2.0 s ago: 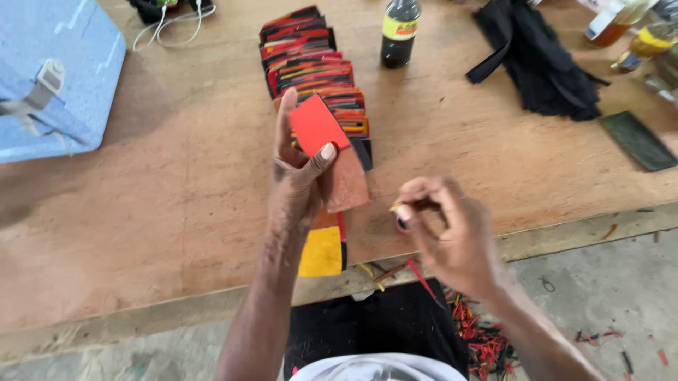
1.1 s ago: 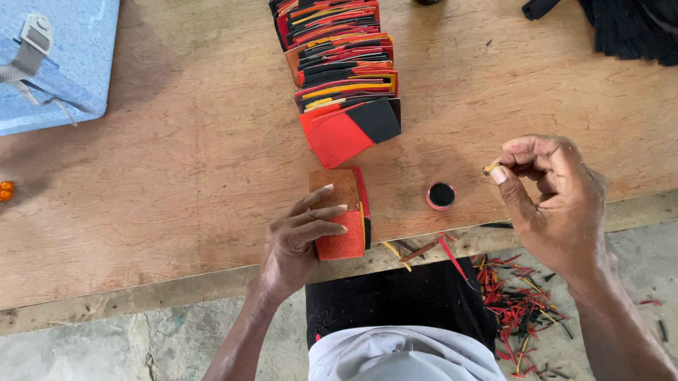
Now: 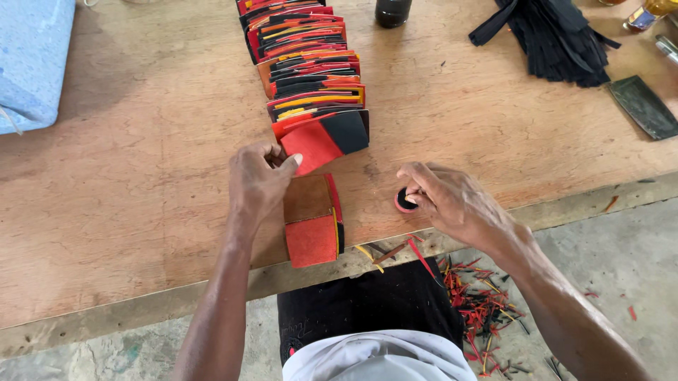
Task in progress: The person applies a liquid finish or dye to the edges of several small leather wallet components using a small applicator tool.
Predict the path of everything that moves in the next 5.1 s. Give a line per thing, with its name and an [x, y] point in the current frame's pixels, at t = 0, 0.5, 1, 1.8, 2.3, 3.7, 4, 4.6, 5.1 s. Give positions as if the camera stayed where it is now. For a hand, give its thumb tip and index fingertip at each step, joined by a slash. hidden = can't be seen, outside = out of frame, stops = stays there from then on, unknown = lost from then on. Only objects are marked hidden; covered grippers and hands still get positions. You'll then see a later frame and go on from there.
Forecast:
small dye applicator stick: [411, 195] [412, 187] [410, 129] [403, 118] [400, 119] [376, 168] [373, 180] [451, 186] [453, 183]
red and black leather piece: [323, 141] [316, 126] [362, 173] [365, 178] [365, 174] [343, 137] [339, 133] [247, 202] [297, 221]
left hand: [297, 159]/[286, 167] [270, 118]/[274, 107] [370, 182]/[359, 131] [373, 187]/[364, 138] [374, 180]/[362, 132] [351, 139]/[329, 94] [345, 133]/[324, 91] [250, 200]/[253, 187] [298, 254]/[299, 246]
right hand: [411, 198]/[404, 171] [418, 190]/[415, 159] [415, 132]/[442, 96] [410, 122]/[438, 86] [407, 123]/[435, 88] [381, 169]/[399, 140] [379, 181]/[396, 156] [457, 188]/[483, 162] [458, 184]/[482, 161]

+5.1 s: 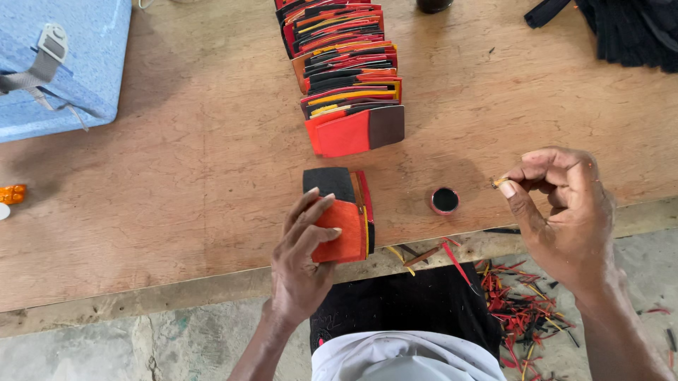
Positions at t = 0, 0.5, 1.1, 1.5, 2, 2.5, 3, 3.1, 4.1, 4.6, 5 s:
small dye applicator stick: [500, 182] [486, 181] [453, 192] [449, 191] [448, 189] [451, 147] [427, 133] [427, 133] [421, 140] [412, 159] [405, 169]
red and black leather piece: [334, 214] [338, 215] [343, 253] stops
red and dark brown leather piece: [360, 131] [360, 131] [360, 131] [366, 125] [342, 126] [380, 199] [389, 202] [389, 202] [386, 188] [377, 173] [368, 161]
left hand: [333, 246]/[334, 239] [331, 258]/[334, 236] [330, 137]/[324, 113] [329, 112]/[320, 114] [313, 104]/[300, 85] [395, 183]/[388, 142] [414, 186]/[405, 142] [415, 187]/[406, 142] [410, 171]/[403, 126] [396, 151]/[386, 111] [380, 139]/[368, 97]
right hand: [506, 184]/[535, 159] [491, 183]/[514, 158] [454, 192]/[450, 168] [450, 194]/[447, 168] [450, 194]/[448, 167] [456, 149]/[484, 108] [434, 136]/[460, 93] [434, 135]/[459, 93] [427, 141]/[450, 101] [417, 160]/[436, 121] [410, 170]/[426, 132]

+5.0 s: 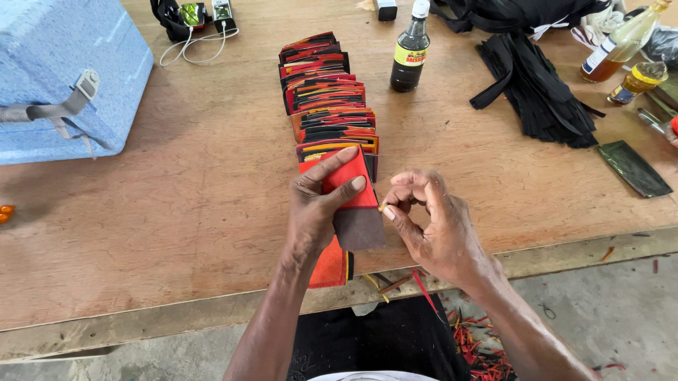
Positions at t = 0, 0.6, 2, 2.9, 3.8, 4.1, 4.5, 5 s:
small dye applicator stick: [383, 207] [379, 223] [437, 224] [421, 233] [418, 222] [412, 189] [408, 175] [406, 174]
red and dark brown leather piece: [354, 199] [344, 187] [320, 240] [343, 273] stops
red and black leather piece: [314, 166] [314, 166] [314, 166] [338, 174] [320, 189] [369, 221] [373, 225] [375, 224]
left hand: [363, 183]/[354, 150] [349, 171]/[337, 139] [318, 277]/[320, 278] [312, 181]/[289, 160] [303, 158]/[299, 144] [368, 216]/[366, 181] [374, 225]/[370, 186] [377, 224]/[373, 183]
right hand: [387, 209]/[400, 179] [384, 226]/[395, 196] [441, 226]/[458, 202] [425, 235]/[422, 214] [420, 223]/[421, 195] [418, 191]/[439, 160] [413, 178]/[439, 149] [411, 176]/[435, 148]

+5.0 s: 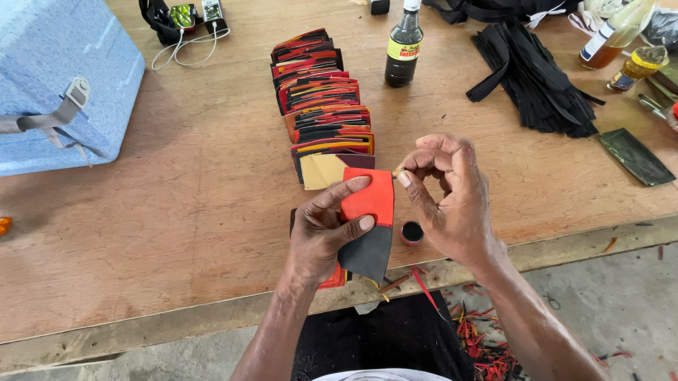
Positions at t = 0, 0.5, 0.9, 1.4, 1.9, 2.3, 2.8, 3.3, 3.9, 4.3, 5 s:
small dye applicator stick: [397, 171] [396, 175] [393, 186] [386, 200] [378, 218] [372, 238] [425, 223] [444, 218] [437, 215] [425, 222] [410, 230]
red and black leather piece: [368, 223] [368, 220] [366, 210] [360, 198] [347, 183] [337, 179] [280, 205] [299, 247] stops
left hand: [371, 223]/[365, 181] [371, 219]/[364, 177] [369, 209]/[358, 167] [364, 199]/[349, 158] [350, 181]/[330, 144] [337, 178]/[322, 142] [268, 225]/[270, 212] [288, 281]/[293, 265] [269, 271]/[286, 267] [281, 200]/[281, 195] [300, 157]/[296, 156]
right hand: [403, 173]/[425, 145] [402, 176]/[426, 146] [399, 188]/[421, 159] [394, 202]/[412, 174] [383, 219]/[399, 191] [377, 240]/[389, 210] [432, 225]/[451, 202] [448, 220]/[468, 195] [441, 217]/[456, 191] [429, 225]/[436, 199] [414, 232]/[406, 206]

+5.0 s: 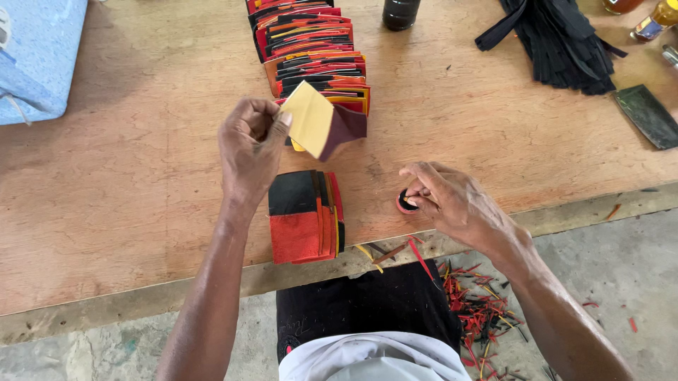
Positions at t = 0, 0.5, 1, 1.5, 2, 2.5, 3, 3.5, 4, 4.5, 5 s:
small dye applicator stick: [409, 198] [411, 192] [425, 164] [421, 144] [420, 142] [409, 149] [406, 156] [402, 166] [390, 184] [390, 203] [403, 141]
cream and maroon leather piece: [317, 122] [320, 154] [368, 200] [383, 204] [383, 202] [378, 194] [374, 185] [367, 172] [354, 155] [344, 153] [362, 198]
left hand: [286, 113]/[280, 111] [307, 158]/[295, 125] [372, 203]/[370, 168] [391, 210]/[387, 163] [391, 206]/[389, 159] [385, 201]/[378, 153] [382, 193]/[373, 143] [378, 181]/[363, 128] [365, 161]/[345, 111] [351, 157]/[337, 109] [366, 204]/[362, 153]
right hand: [413, 200]/[405, 171] [414, 196]/[409, 163] [430, 166]/[442, 127] [427, 146]/[456, 106] [423, 143]/[451, 107] [416, 150]/[441, 116] [410, 158]/[436, 124] [406, 168]/[430, 134] [395, 186]/[414, 155] [391, 206]/[407, 173] [408, 142]/[437, 107]

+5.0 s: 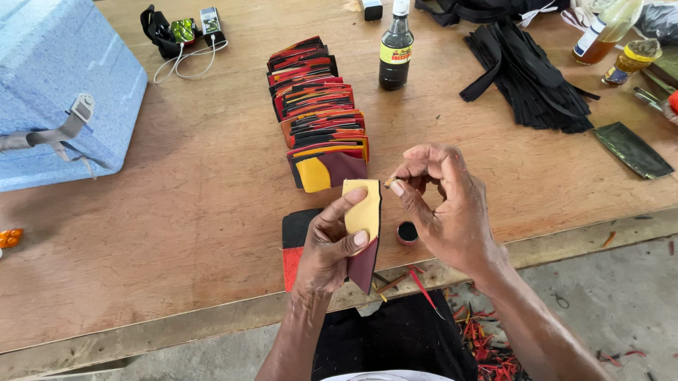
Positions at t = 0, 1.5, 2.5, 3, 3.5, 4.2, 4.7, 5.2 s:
small dye applicator stick: [390, 182] [375, 236] [450, 211] [424, 214] [422, 215] [426, 212] [409, 231] [407, 229]
cream and maroon leather piece: [362, 232] [353, 202] [178, 239] [109, 253] [292, 256] [301, 257] [297, 252] [297, 252]
left hand: [367, 237]/[362, 194] [359, 209]/[347, 168] [163, 237]/[158, 236] [93, 259]/[64, 253] [281, 297]/[282, 274] [299, 310]/[306, 266] [312, 187]/[305, 156] [303, 160]/[292, 157]
right hand: [395, 183]/[413, 155] [381, 240]/[393, 211] [456, 214]/[476, 191] [431, 212]/[448, 192] [428, 216]/[444, 195] [431, 213]/[442, 190] [412, 230]/[407, 207] [410, 232]/[402, 206]

